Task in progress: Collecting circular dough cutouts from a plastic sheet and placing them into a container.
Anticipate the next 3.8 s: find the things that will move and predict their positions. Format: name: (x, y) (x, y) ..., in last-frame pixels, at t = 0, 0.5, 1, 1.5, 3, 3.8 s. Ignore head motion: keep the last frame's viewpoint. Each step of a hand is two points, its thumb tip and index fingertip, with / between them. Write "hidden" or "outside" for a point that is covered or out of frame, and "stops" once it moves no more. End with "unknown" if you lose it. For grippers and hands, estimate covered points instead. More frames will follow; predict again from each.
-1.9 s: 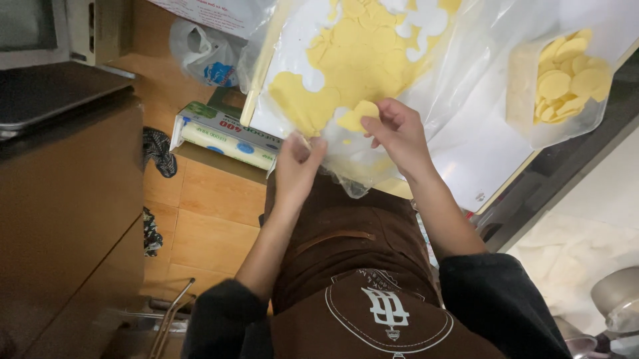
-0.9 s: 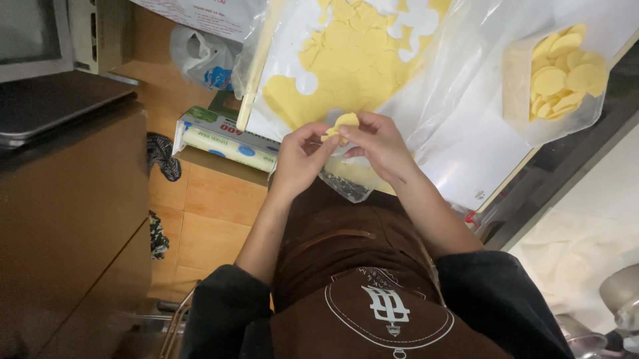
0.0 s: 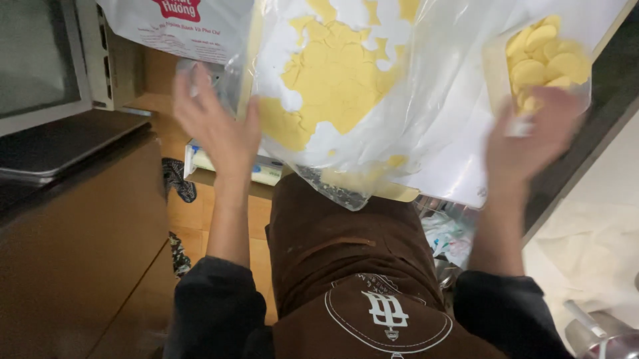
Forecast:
clear plastic sheet: (354, 90) (363, 89) (377, 89) (385, 93) (361, 86) (344, 97)
yellow dough sheet with cut circles: (334, 75) (334, 75) (355, 74) (372, 73) (343, 70) (326, 82)
left hand: (255, 104)/(207, 70) (260, 123)/(252, 127) (328, 119)/(311, 113) (340, 114)/(320, 110) (292, 148)/(291, 152) (304, 150)/(308, 138)
right hand: (506, 104)/(519, 91) (313, 151)/(317, 125) (341, 140)/(337, 124) (347, 123)/(340, 96) (371, 171)/(375, 172) (367, 164)/(359, 149)

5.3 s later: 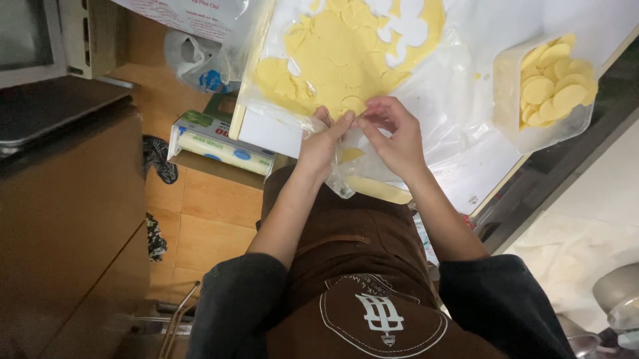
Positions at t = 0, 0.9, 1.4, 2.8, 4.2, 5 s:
clear plastic sheet: (364, 80) (368, 89) (361, 93) stops
yellow dough sheet with cut circles: (341, 60) (344, 76) (343, 79) (344, 68) stops
round yellow dough cutout: hidden hidden hidden (386, 123) (543, 106) hidden
left hand: (355, 113)/(339, 117) (363, 120)/(345, 130) (370, 141)/(346, 146) (388, 128)/(376, 129) (352, 102)/(368, 84) (343, 96)/(340, 99)
right hand: (357, 123)/(366, 105) (371, 112)/(377, 102) (373, 117)/(386, 108) (398, 120)/(394, 122) (537, 117)/(549, 105) (386, 119)/(384, 107)

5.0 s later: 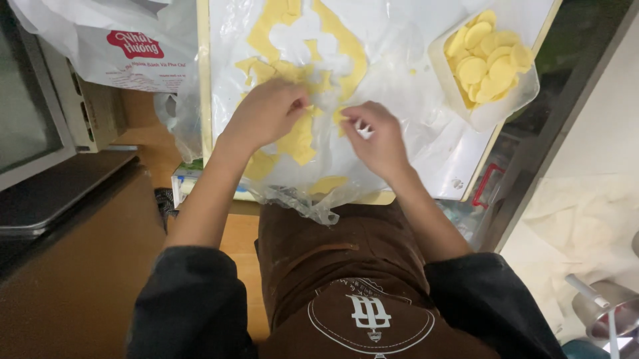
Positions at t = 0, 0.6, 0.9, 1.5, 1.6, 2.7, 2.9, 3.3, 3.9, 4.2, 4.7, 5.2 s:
yellow dough sheet with cut circles: (295, 85) (295, 85) (283, 96) (292, 103) (289, 102) (283, 120) (287, 110) (294, 109) (283, 88) (285, 83) (289, 91) (283, 99)
round yellow dough cutout: hidden hidden hidden (326, 88) (351, 77) hidden hidden hidden hidden hidden hidden hidden
round yellow dough cutout: hidden hidden hidden hidden hidden (288, 110) (351, 69) hidden hidden hidden hidden hidden
round yellow dough cutout: hidden hidden hidden hidden hidden hidden hidden hidden (278, 120) (274, 123) (282, 126) (306, 113)
left hand: (301, 112)/(300, 115) (246, 51)/(215, 50) (248, 67)/(253, 72) (280, 66)/(276, 69) (279, 84)/(272, 72) (264, 83)/(269, 100) (261, 123)/(253, 99) (259, 112)/(260, 106) (270, 124)/(265, 115) (270, 109)/(260, 117) (274, 111)/(263, 116) (286, 130)/(268, 105)
right hand: (346, 123)/(340, 113) (317, 96)/(319, 78) (313, 95)/(316, 78) (324, 94)/(331, 89) (352, 84)/(358, 74) (290, 116)/(296, 110) (358, 81)/(363, 63) (441, 70)/(450, 50) (275, 140)/(280, 113) (273, 141)/(283, 118) (273, 137)/(286, 129) (303, 121)/(307, 110)

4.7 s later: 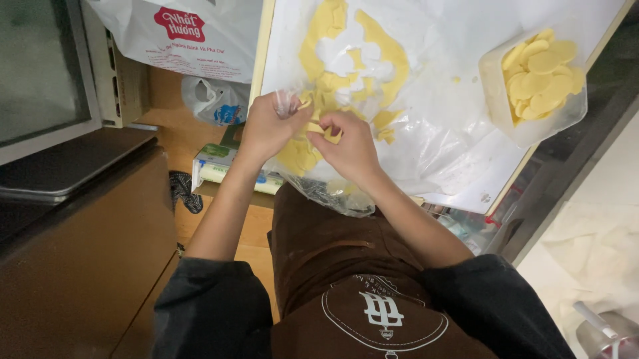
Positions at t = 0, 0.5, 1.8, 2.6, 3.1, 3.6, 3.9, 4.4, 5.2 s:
yellow dough sheet with cut circles: (329, 95) (326, 102) (330, 115) (329, 115) (329, 110) (328, 111) (332, 102) (338, 102) (338, 91)
round yellow dough cutout: (316, 128) (341, 117) hidden hidden hidden hidden hidden hidden hidden
round yellow dough cutout: hidden hidden (336, 85) (410, 72) hidden hidden hidden hidden hidden
round yellow dough cutout: hidden hidden hidden hidden hidden (321, 132) (324, 132) (390, 109) hidden
left hand: (309, 112)/(298, 116) (322, 132)/(305, 106) (314, 77)/(320, 84) (318, 86)/(306, 103) (305, 102)/(305, 115) (313, 98)/(308, 123) (317, 99)/(318, 119) (343, 105)/(314, 105) (334, 93)/(324, 111)
right hand: (307, 137)/(319, 131) (338, 124)/(343, 115) (339, 89)/(345, 68) (417, 80)/(422, 63) (509, 106)/(528, 93) (340, 104)/(339, 100) (321, 143)/(340, 128) (393, 119)/(402, 111) (329, 119)/(344, 108)

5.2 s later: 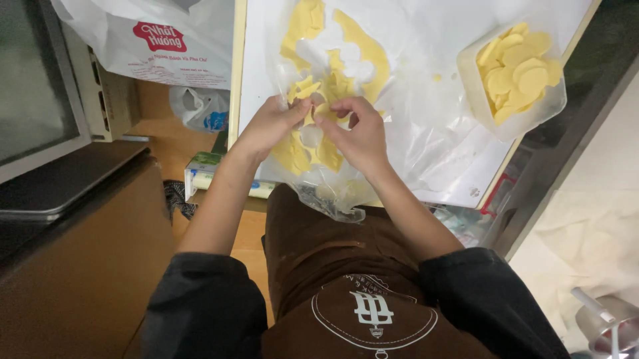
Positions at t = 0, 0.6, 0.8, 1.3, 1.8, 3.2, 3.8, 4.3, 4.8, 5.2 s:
clear plastic sheet: (344, 108) (340, 109) (346, 113) (347, 111) (346, 110) (345, 112) (327, 109) (316, 106) stops
yellow dough sheet with cut circles: (324, 92) (324, 93) (332, 96) (333, 93) (330, 93) (328, 92) (322, 82) (319, 68) stops
round yellow dough cutout: (323, 112) (408, 89) (537, 80) hidden hidden hidden hidden hidden hidden hidden
round yellow dough cutout: hidden hidden hidden (329, 129) (449, 92) hidden hidden hidden hidden hidden
round yellow dough cutout: hidden hidden hidden hidden hidden hidden (365, 119) (365, 119) (383, 114) (399, 111)
left hand: (320, 94)/(312, 112) (333, 114)/(314, 119) (326, 107)/(320, 119) (330, 94)/(323, 115) (324, 136)/(309, 137) (329, 128)/(314, 134) (243, 98)/(244, 92) (240, 87)/(207, 45) (328, 193)/(341, 175) (358, 150)/(359, 126)
right hand: (317, 120)/(332, 108) (406, 95)/(420, 89) (541, 85)/(546, 74) (332, 134)/(343, 127) (441, 101)/(458, 88) (326, 156)/(333, 151) (568, 88)/(587, 73) (361, 129)/(365, 111) (379, 110)/(374, 98) (416, 112)/(415, 102)

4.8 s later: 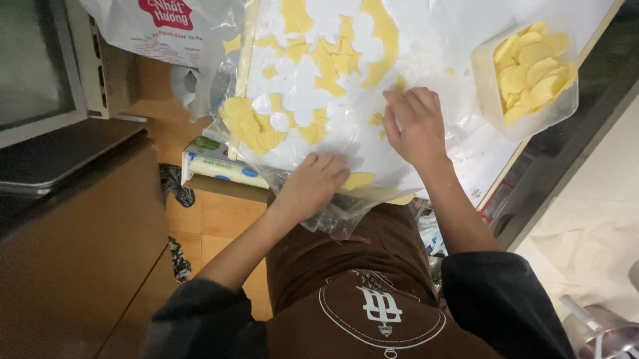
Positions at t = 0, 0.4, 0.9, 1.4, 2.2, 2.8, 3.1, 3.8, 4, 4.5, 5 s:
clear plastic sheet: (329, 100) (329, 100) (329, 100) (329, 100) (346, 89) (347, 89) (347, 85) (344, 86) (343, 88) (337, 90) (337, 90)
yellow dough sheet with cut circles: (334, 62) (334, 62) (334, 62) (334, 62) (332, 33) (331, 43) (332, 38) (339, 33) (353, 12) stops
round yellow dough cutout: (394, 110) (410, 108) hidden hidden hidden hidden hidden hidden hidden hidden hidden
round yellow dough cutout: hidden hidden hidden hidden outside outside outside (356, 15) (360, 19) (368, 56) (372, 72)
left hand: (331, 188)/(346, 170) (365, 145)/(367, 121) (368, 148)/(372, 136) (254, 153)/(247, 141) outside outside outside outside/(345, 1) outside (365, 57)/(360, 45) (367, 70)/(365, 64)
right hand: (389, 106)/(385, 94) (427, 110)/(427, 100) (569, 93)/(565, 89) (356, 49)/(358, 27) outside (345, 4)/outside (346, 11)/outside (356, 17)/outside (369, 18)/outside (378, 49)/(378, 40) (378, 72)/(386, 57)

